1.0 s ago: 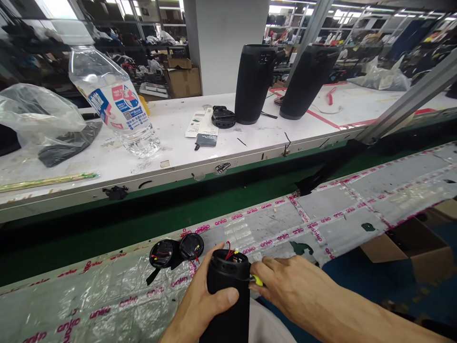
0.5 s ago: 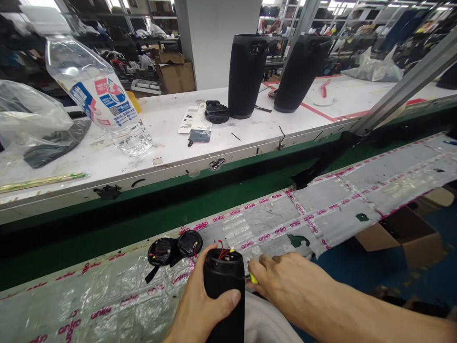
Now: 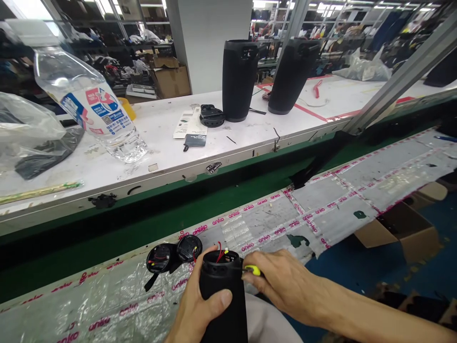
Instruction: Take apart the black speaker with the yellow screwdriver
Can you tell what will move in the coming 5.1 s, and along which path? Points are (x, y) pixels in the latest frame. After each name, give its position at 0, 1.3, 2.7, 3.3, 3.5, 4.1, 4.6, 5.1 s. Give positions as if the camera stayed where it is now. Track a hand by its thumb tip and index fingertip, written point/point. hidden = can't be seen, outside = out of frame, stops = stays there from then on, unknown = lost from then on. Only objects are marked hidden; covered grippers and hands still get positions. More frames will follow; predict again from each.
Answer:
black cylindrical speaker: (224, 300) (223, 303) (226, 285) (213, 303) (209, 304) (207, 302) (208, 301) (214, 299)
yellow screwdriver: (252, 270) (247, 281) (256, 282) (240, 286) (236, 284) (234, 287) (231, 287) (240, 288)
left hand: (229, 287)/(217, 247) (235, 289)/(216, 251) (204, 296)/(223, 245) (213, 287)/(197, 253) (211, 292)/(198, 254) (213, 287)/(194, 256) (214, 286)/(194, 257) (208, 273)/(197, 254)
right hand: (246, 275)/(247, 270) (244, 284)/(250, 281) (258, 318)/(231, 275) (241, 291)/(233, 286) (237, 291)/(231, 289) (236, 291)/(232, 289) (238, 294)/(233, 292) (238, 289)/(232, 283)

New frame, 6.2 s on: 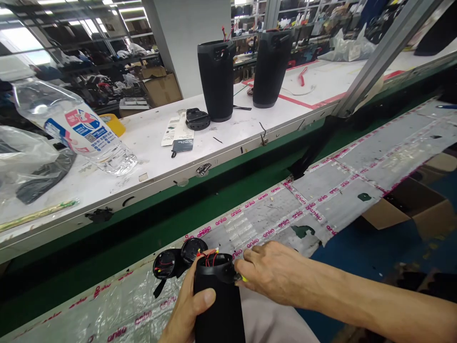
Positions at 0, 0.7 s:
black cylindrical speaker: (218, 303) (201, 299)
yellow screwdriver: (243, 278) (246, 239)
left hand: (209, 286)/(210, 253) (196, 288)/(184, 260)
right hand: (238, 279)/(244, 270) (239, 242)/(241, 244)

